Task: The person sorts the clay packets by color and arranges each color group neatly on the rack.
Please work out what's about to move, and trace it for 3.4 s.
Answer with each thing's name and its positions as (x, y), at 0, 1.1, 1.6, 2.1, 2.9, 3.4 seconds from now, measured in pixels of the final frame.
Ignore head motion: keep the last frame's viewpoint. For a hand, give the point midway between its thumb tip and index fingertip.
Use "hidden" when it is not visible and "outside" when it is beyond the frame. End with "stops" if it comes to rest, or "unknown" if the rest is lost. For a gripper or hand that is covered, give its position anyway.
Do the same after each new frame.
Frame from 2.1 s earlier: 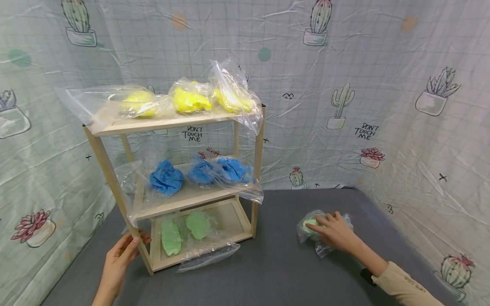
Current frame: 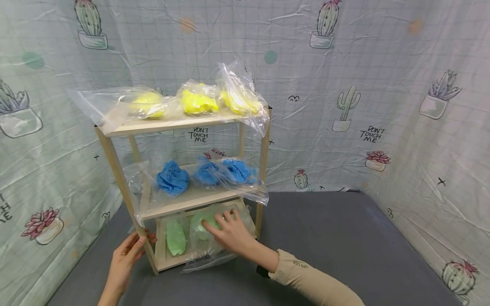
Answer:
green clay in clear plastic bag: (211, 222) (220, 213) (225, 214) (227, 212) (224, 209) (223, 210)
right hand: (206, 227) (215, 214) (225, 221) (227, 226) (217, 217) (217, 221)

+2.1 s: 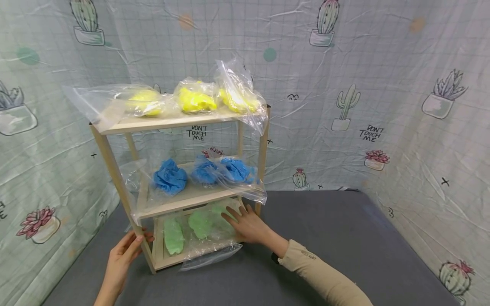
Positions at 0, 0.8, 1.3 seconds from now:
right hand: (225, 226) (215, 217) (215, 220)

